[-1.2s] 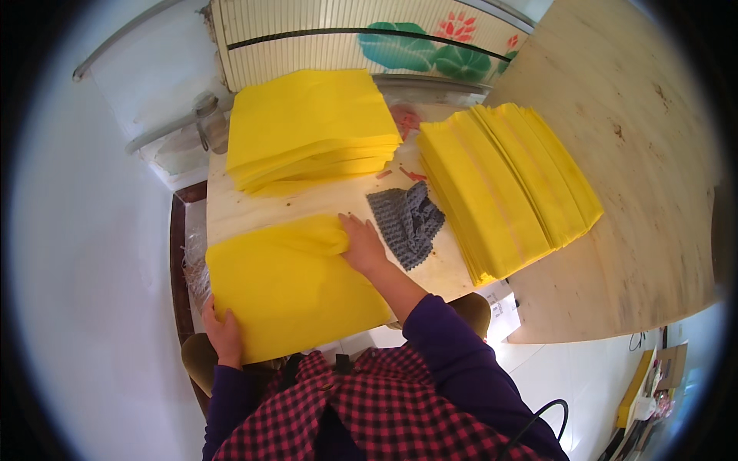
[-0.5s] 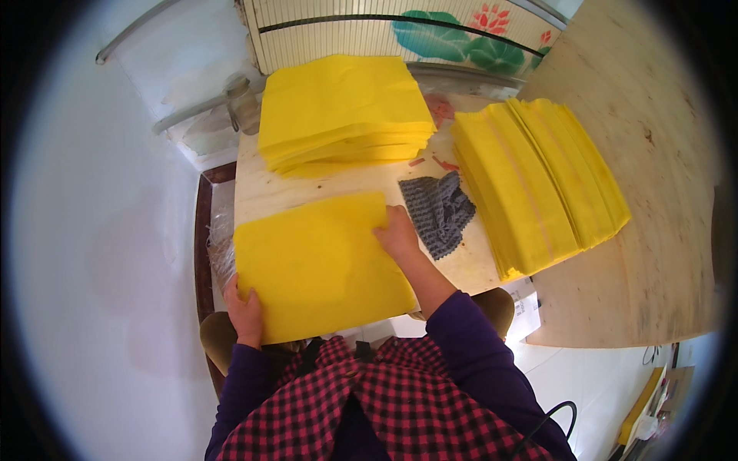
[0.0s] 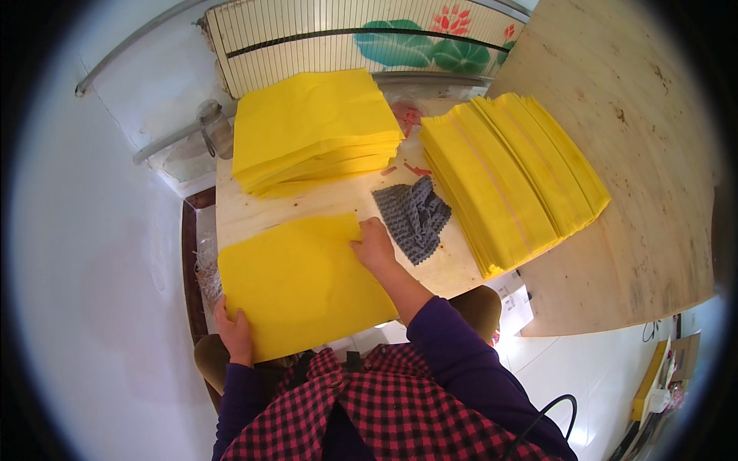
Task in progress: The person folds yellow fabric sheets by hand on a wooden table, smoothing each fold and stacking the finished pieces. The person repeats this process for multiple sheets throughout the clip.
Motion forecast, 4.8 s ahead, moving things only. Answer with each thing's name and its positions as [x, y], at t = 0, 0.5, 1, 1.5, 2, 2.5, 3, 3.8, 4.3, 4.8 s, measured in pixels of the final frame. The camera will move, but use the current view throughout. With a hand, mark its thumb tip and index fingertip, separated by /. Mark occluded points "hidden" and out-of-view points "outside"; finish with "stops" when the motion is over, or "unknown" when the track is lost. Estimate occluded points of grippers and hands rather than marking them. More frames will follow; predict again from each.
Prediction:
yellow fabric sheet: [302, 286] [299, 290] [287, 300] [291, 349] [308, 301] [307, 114] [313, 123] [309, 112] stops
gray knitted cloth: [413, 217] [413, 217] [413, 217] [413, 217] [413, 217] [413, 217] [413, 217] [413, 217] [392, 221] [303, 301]
right hand: [353, 244]/[359, 230] [355, 258]/[346, 240] [349, 288]/[331, 262] [343, 337]/[331, 310] [389, 244]/[394, 211] [388, 55]/[385, 53] [373, 78]/[374, 77] [381, 161]/[394, 135] [404, 225]/[407, 213] [307, 283]/[299, 287]

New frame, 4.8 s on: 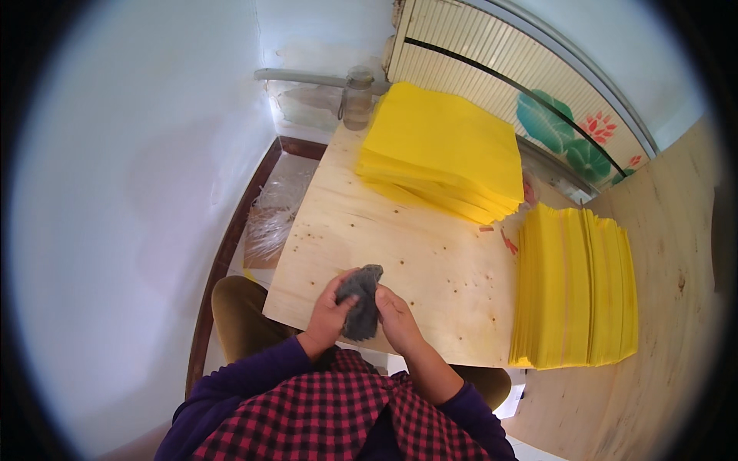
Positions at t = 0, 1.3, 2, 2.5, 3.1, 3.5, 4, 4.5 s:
gray knitted cloth: [361, 302] [337, 150] [337, 150] [337, 150] hidden hidden hidden hidden
left hand: [356, 297]/[356, 270] [344, 250]/[349, 238] [394, 317]/[403, 307] [422, 353]/[443, 345] [424, 365]/[448, 350] [403, 354]/[436, 355] [426, 371]/[455, 354] [437, 366]/[468, 353]
right hand: [377, 290]/[363, 287] [405, 323]/[402, 318] [497, 426]/[492, 423] [471, 407]/[467, 406] [475, 335]/[475, 331] [469, 331]/[472, 328] [468, 332]/[478, 323] [503, 409]/[502, 401]

